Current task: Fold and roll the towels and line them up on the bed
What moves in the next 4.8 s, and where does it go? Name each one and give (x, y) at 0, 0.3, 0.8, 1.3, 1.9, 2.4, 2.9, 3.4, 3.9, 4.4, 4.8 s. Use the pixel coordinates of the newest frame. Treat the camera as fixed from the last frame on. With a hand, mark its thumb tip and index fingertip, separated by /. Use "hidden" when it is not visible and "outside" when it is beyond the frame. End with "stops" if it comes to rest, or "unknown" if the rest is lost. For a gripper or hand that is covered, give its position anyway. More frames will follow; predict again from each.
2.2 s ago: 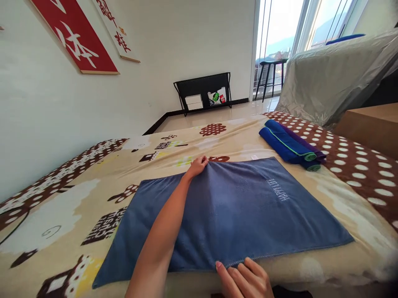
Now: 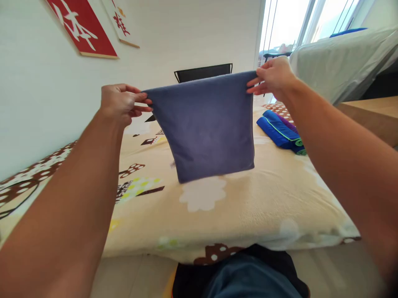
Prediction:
blue-gray towel with white lettering: (208, 126) (208, 108) (218, 178) (220, 182) (220, 182) (220, 182) (220, 187) (220, 184) stops
right hand: (255, 72)/(259, 73) (272, 77)/(275, 78) (278, 202)/(277, 205) (272, 204)/(271, 206) (252, 203)/(249, 186) (228, 156)/(229, 149) (237, 148)/(239, 146) (238, 145)/(237, 144) (216, 154)/(215, 148) (225, 150)/(226, 146) (232, 149)/(236, 144)

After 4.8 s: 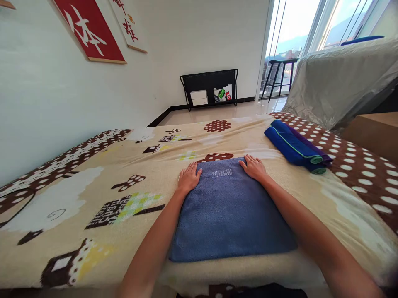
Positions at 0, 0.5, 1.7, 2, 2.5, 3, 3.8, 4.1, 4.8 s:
left hand: (201, 170)/(198, 164) (211, 171)/(209, 164) (181, 265)/(190, 245) (177, 262)/(186, 253) (175, 262)/(183, 251) (170, 268)/(179, 260) (175, 253)/(178, 248) (176, 257)/(182, 254) (212, 275)/(222, 260)
right hand: (240, 162)/(244, 156) (233, 172)/(236, 163) (290, 252)/(276, 239) (295, 249)/(281, 236) (292, 249)/(281, 237) (299, 248)/(286, 238) (292, 235)/(291, 227) (293, 235)/(300, 224) (296, 249)/(292, 238)

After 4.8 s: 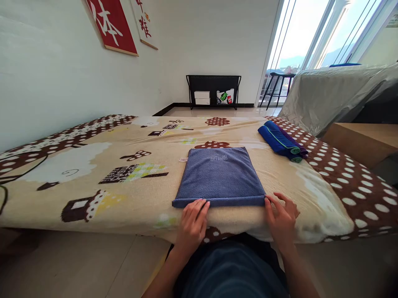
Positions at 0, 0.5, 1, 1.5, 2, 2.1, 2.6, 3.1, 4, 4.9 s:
left hand: (203, 216)/(213, 202) (211, 217)/(218, 200) (182, 213)/(188, 200) (175, 212)/(180, 201) (176, 209)/(180, 200) (181, 209)/(186, 198) (192, 212)/(199, 197) (176, 208)/(181, 200) (199, 204)/(206, 193) (211, 209)/(218, 196)
right hand: (267, 202)/(266, 197) (225, 217)/(219, 199) (262, 210)/(257, 196) (261, 209)/(257, 196) (263, 208)/(259, 194) (260, 209)/(256, 194) (250, 210)/(244, 195) (266, 205)/(261, 197) (240, 203)/(235, 200) (228, 208)/(221, 197)

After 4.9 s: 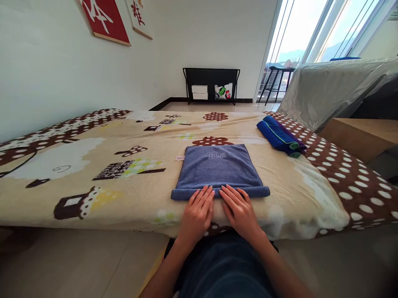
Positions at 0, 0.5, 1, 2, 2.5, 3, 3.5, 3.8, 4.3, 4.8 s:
left hand: (209, 205)/(216, 192) (180, 203)/(187, 193) (173, 199)/(182, 188) (209, 200)/(217, 192) (218, 197)/(223, 188) (205, 193)/(208, 185) (191, 189)/(192, 185) (220, 192)/(222, 182) (200, 191)/(201, 182) (189, 189)/(192, 183)
right hand: (226, 204)/(219, 193) (260, 202)/(256, 188) (262, 194)/(258, 188) (239, 197)/(230, 189) (226, 198)/(221, 189) (230, 194)/(228, 186) (245, 187)/(245, 181) (223, 191)/(221, 183) (248, 186)/(245, 180) (252, 185)/(249, 179)

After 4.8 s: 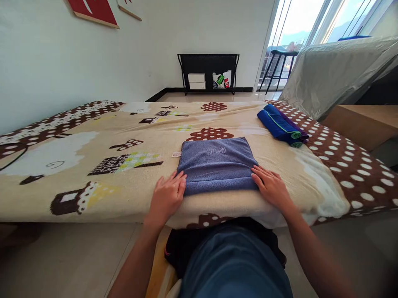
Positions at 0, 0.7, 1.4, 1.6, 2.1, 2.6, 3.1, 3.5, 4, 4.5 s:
left hand: (187, 182)/(190, 176) (188, 181)/(191, 174) (179, 182)/(181, 173) (176, 195)/(185, 183) (176, 188)/(182, 184) (193, 184)/(202, 174) (186, 187)/(190, 176) (214, 186)/(217, 175) (191, 179)/(195, 174) (182, 162)/(183, 163)
right hand: (252, 176)/(249, 170) (250, 174)/(248, 168) (254, 175)/(253, 168) (261, 186)/(255, 177) (264, 183)/(258, 177) (249, 179)/(241, 172) (253, 183)/(251, 170) (228, 187)/(225, 173) (246, 175)/(244, 169) (251, 156)/(250, 157)

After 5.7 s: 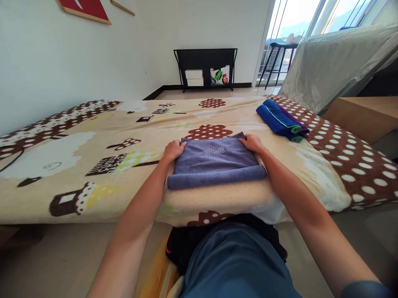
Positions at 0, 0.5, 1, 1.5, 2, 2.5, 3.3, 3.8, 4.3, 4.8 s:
left hand: (185, 143)/(182, 148) (204, 152)/(203, 139) (179, 156)/(183, 148) (177, 185)/(184, 176) (177, 180)/(183, 175) (188, 178)/(189, 170) (196, 160)/(194, 152) (202, 156)/(198, 148) (202, 155)/(197, 149) (193, 181)/(196, 172)
right hand: (240, 139)/(244, 141) (223, 154)/(221, 139) (249, 153)/(244, 145) (254, 177)/(245, 170) (246, 173)/(238, 166) (241, 169)/(240, 161) (225, 156)/(222, 147) (232, 150)/(230, 143) (235, 151)/(233, 143) (239, 177)/(231, 164)

